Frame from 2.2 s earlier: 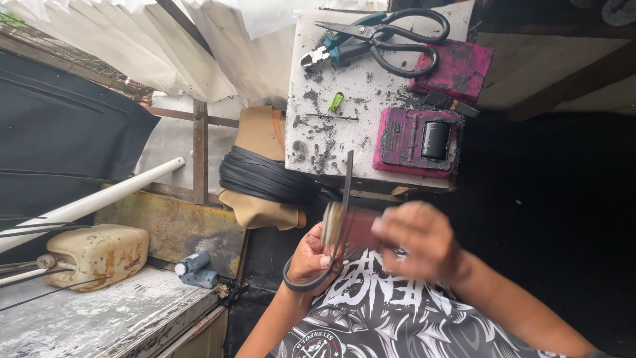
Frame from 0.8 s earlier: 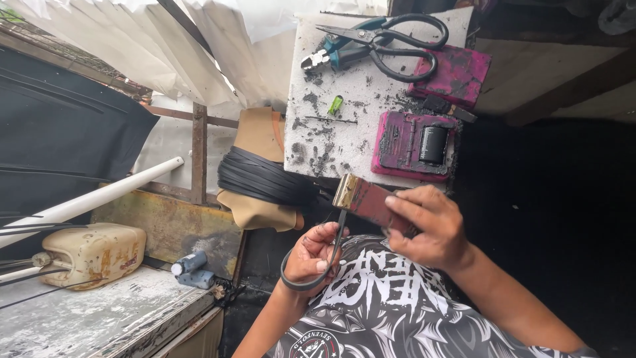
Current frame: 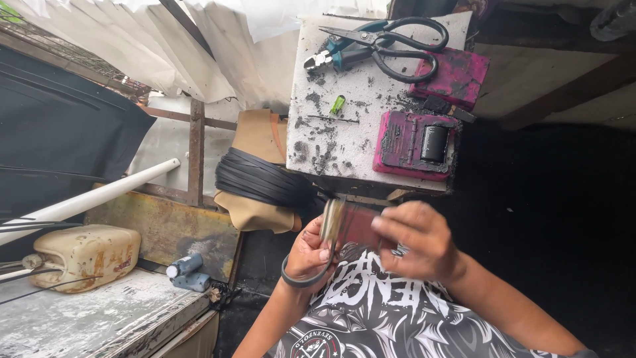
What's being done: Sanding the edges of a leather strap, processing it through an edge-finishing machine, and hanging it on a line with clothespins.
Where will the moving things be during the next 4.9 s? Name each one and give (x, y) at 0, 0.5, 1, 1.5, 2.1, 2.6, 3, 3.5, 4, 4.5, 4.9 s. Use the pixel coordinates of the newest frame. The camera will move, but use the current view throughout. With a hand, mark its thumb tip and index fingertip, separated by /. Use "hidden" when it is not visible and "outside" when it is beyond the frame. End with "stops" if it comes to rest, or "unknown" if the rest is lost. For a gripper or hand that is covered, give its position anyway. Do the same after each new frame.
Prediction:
black leather strap: (296, 283) (297, 288) (287, 280) (280, 278) (301, 261) (351, 259) (267, 196) (370, 175) (427, 136) (429, 121) (415, 115)
reddish-brown sanding block: (356, 225) (354, 240) (343, 265) (403, 37) stops
left hand: (329, 255)/(334, 221) (328, 265)/(340, 222) (324, 256)/(327, 216) (302, 255)/(313, 209) (340, 234)/(359, 209) (355, 267)/(351, 265) (124, 126)/(136, 123) (251, 102)/(249, 67) (301, 113)/(302, 104) (343, 129)/(346, 92) (349, 114)/(354, 105)
right hand: (381, 242)/(378, 224) (385, 253)/(378, 237) (375, 273)/(365, 255) (422, 63)/(423, 33) (368, 227)/(358, 221) (348, 278)/(337, 250) (418, 267)/(418, 277) (482, 235)/(491, 254) (587, 180)/(568, 182) (577, 145)/(563, 122) (515, 124)/(505, 117)

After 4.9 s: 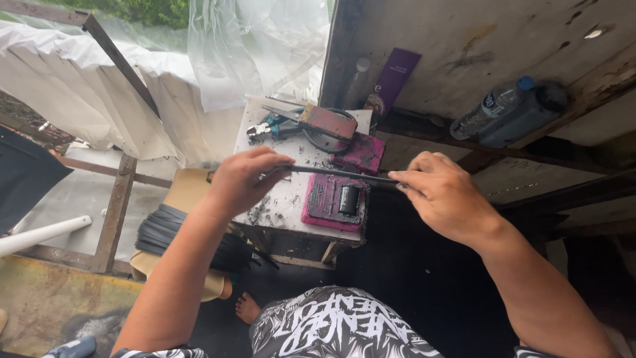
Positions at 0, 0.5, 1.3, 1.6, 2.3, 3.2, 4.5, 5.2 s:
black leather strap: (338, 174) (300, 179) (320, 191) (343, 195) (376, 200) (310, 191) (388, 210) (346, 196)
left hand: (288, 171)/(292, 163) (247, 169)/(248, 165) (274, 182)/(274, 181) (299, 186)/(298, 187) (348, 195)/(351, 196) (257, 186)/(260, 176) (355, 203)/(355, 201) (312, 193)/(317, 184)
right hand: (404, 184)/(397, 179) (354, 192)/(347, 192) (377, 198)/(373, 201) (403, 201)/(398, 205) (453, 215)/(446, 213) (370, 201)/(360, 201) (460, 223)/(452, 221) (390, 203)/(382, 199)

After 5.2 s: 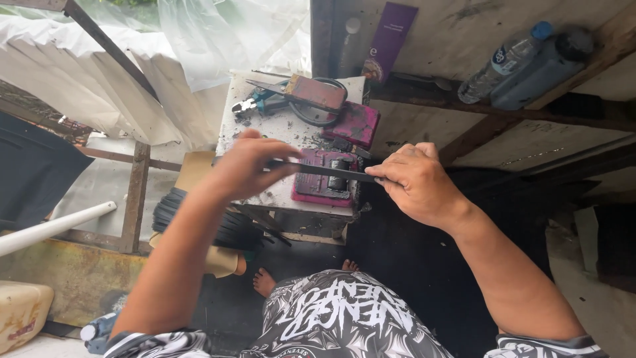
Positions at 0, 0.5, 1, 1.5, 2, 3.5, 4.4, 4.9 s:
black leather strap: (333, 172) (295, 169) (343, 176) (377, 181) (384, 177) (339, 172) (390, 177) (387, 175)
left hand: (297, 170)/(302, 161) (242, 163)/(243, 161) (293, 166)/(292, 167) (340, 175)/(338, 174) (362, 168)/(360, 166) (275, 163)/(274, 163) (344, 165)/(342, 161) (370, 169)/(366, 165)
right hand: (380, 176)/(372, 173) (362, 174)/(351, 174) (418, 180)/(404, 182) (461, 189)/(450, 190) (439, 183)/(422, 178) (419, 181)/(404, 180) (479, 193)/(464, 188) (418, 173)/(402, 172)

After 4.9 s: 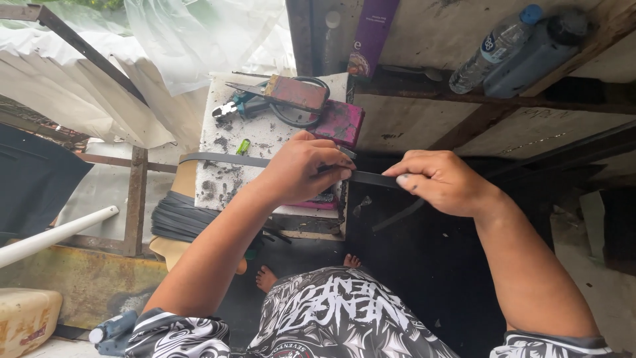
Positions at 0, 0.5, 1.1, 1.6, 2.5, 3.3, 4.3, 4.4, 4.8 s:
black leather strap: (370, 178) (289, 165) (284, 172) (341, 175) (392, 183) (321, 164) (283, 169) (294, 169) (347, 176)
left hand: (351, 173)/(348, 169) (220, 166)/(220, 156) (217, 166)/(216, 165) (273, 164)/(270, 166) (325, 165)/(324, 162) (266, 158)/(268, 149) (201, 159)/(192, 163) (211, 158)/(200, 166) (260, 162)/(250, 170)
right hand: (402, 175)/(386, 174) (369, 171)/(360, 168) (364, 175)/(354, 175) (423, 179)/(412, 180) (462, 190)/(447, 187) (381, 174)/(372, 170) (373, 169)/(361, 172) (385, 171)/(373, 175) (440, 187)/(429, 186)

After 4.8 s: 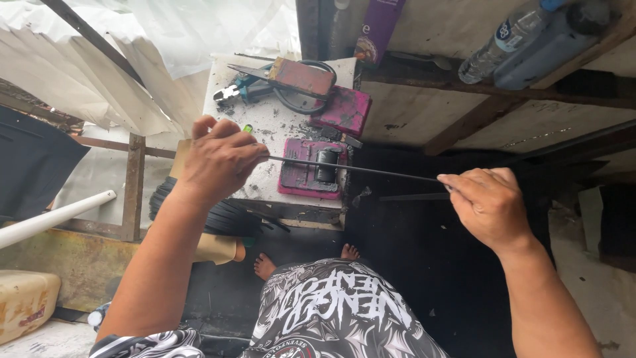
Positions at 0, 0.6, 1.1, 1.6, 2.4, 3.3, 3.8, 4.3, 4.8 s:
black leather strap: (358, 168) (414, 179) (440, 184) (496, 202) (614, 196) (569, 257) outside outside outside
left hand: (268, 151)/(257, 160) (314, 166)/(312, 167) (331, 163)/(328, 167) (381, 184)/(382, 179) (452, 208)/(432, 215) (415, 204)/(405, 201) outside outside outside
right hand: (452, 182)/(442, 181) (507, 198)/(499, 192) (532, 205)/(524, 198) (594, 236)/(586, 227) outside (598, 317)/(600, 306) outside outside outside

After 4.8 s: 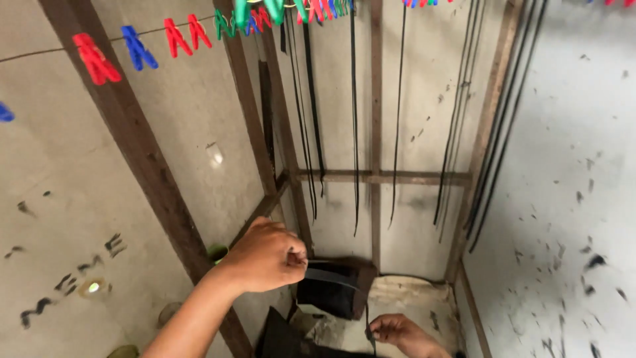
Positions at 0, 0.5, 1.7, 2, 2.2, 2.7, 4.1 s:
black leather strap: (343, 281) (344, 219) (309, 136) (300, 121) (295, 115) (284, 105) (281, 85)
left hand: (300, 266)/(294, 273) (324, 191)/(323, 193) (299, 85)/(295, 84) (288, 41)/(293, 34) (291, 22)/(298, 12) (274, 13)/(269, 2) outside/(270, 6)
right hand: (379, 329)/(370, 326) (351, 213)/(344, 214) (299, 103)/(299, 98) (294, 77)/(292, 74) (286, 72)/(285, 69) (274, 62)/(274, 60) (269, 32)/(269, 28)

